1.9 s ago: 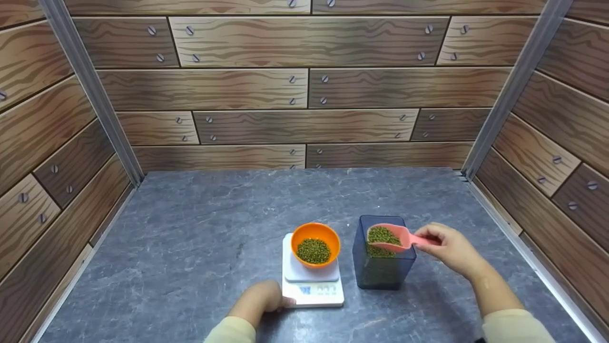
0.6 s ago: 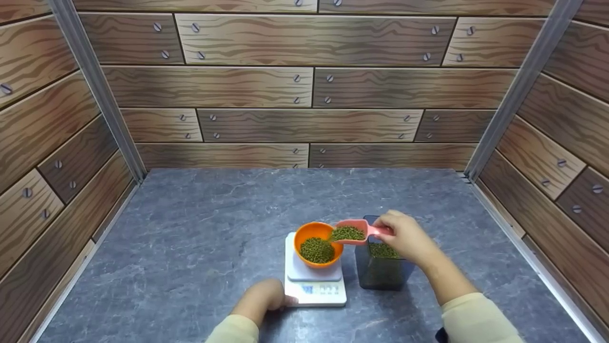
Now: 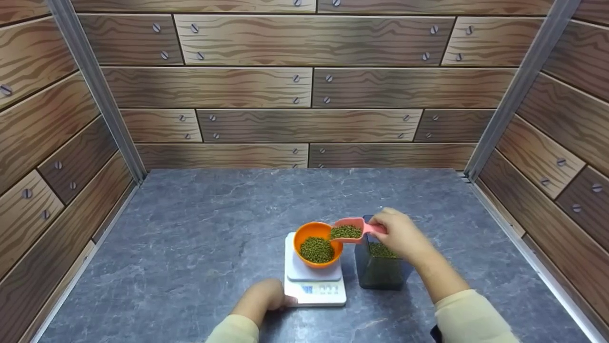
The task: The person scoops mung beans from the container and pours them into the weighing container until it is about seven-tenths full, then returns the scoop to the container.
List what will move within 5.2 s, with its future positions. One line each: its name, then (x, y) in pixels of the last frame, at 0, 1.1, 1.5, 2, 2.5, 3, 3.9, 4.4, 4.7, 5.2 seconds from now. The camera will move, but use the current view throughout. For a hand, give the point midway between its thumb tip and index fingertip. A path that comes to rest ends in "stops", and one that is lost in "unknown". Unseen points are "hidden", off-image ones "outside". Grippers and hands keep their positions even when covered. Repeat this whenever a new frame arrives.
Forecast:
pink plastic scoop: (356, 230) (340, 232) (344, 233) (348, 232) (392, 223) (395, 246) (393, 260) (385, 258) stops
right hand: (375, 234) (360, 236) (365, 236) (370, 233) (412, 223) (409, 242) (407, 252) (402, 253) (400, 255) (394, 257)

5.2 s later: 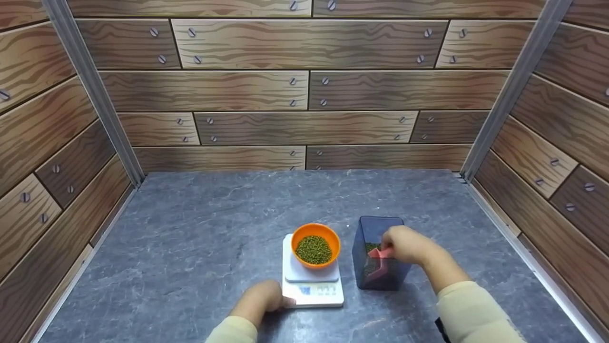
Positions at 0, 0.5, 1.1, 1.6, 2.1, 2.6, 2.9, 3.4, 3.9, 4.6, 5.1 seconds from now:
pink plastic scoop: (380, 259) (383, 253) (391, 248) (396, 246) (398, 246) (398, 245) (397, 241) (373, 233) (358, 232) (353, 232) (346, 230)
right hand: (390, 257) (401, 252) (411, 249) (415, 250) (419, 251) (420, 250) (419, 246) (395, 237) (380, 236) (374, 234) (366, 232)

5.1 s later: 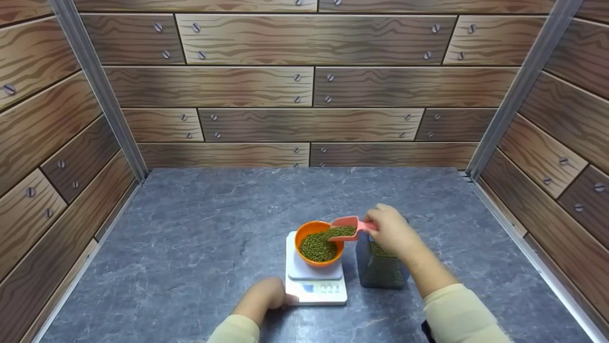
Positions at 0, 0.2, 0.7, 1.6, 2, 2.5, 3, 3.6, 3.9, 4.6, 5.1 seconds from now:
pink plastic scoop: (350, 228) (345, 230) (338, 231) (377, 215) (397, 235) (386, 246) (389, 258) (383, 258) (382, 258) (382, 256) (388, 250)
right hand: (370, 230) (366, 232) (359, 233) (400, 218) (416, 234) (396, 248) (404, 252) (396, 254) (398, 255) (400, 254) (409, 252)

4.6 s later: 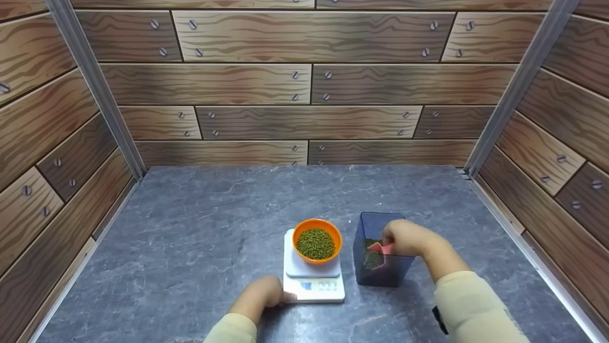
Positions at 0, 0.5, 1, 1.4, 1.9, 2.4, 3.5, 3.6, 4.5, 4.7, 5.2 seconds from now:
pink plastic scoop: (380, 253) (386, 247) (391, 245) (393, 244) (395, 244) (397, 242) (376, 227) (371, 228) (359, 230) (355, 230) (348, 234)
right hand: (398, 252) (407, 249) (410, 248) (413, 248) (418, 249) (419, 249) (399, 233) (392, 233) (380, 233) (377, 234) (370, 237)

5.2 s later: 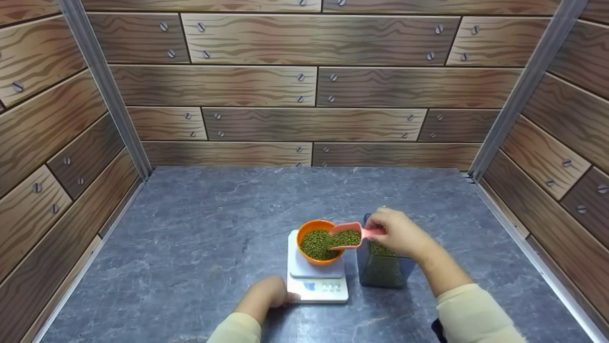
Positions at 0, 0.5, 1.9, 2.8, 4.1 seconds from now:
pink plastic scoop: (352, 235) (342, 234) (346, 224) (396, 226) (386, 259)
right hand: (374, 238) (363, 237) (364, 227) (417, 225) (403, 252)

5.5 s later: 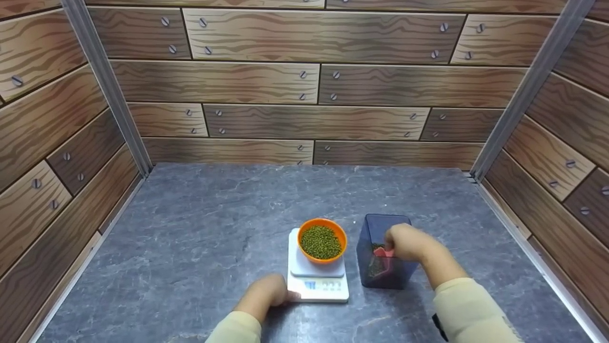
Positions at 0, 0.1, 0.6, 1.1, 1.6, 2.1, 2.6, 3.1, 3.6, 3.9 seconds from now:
pink plastic scoop: (383, 258) (384, 258) (386, 254) (395, 248) (401, 245) (406, 245) (406, 245) (396, 229) (371, 224) (370, 224)
right hand: (399, 254) (399, 254) (404, 254) (413, 250) (422, 250) (426, 251) (426, 253) (415, 237) (391, 230) (390, 229)

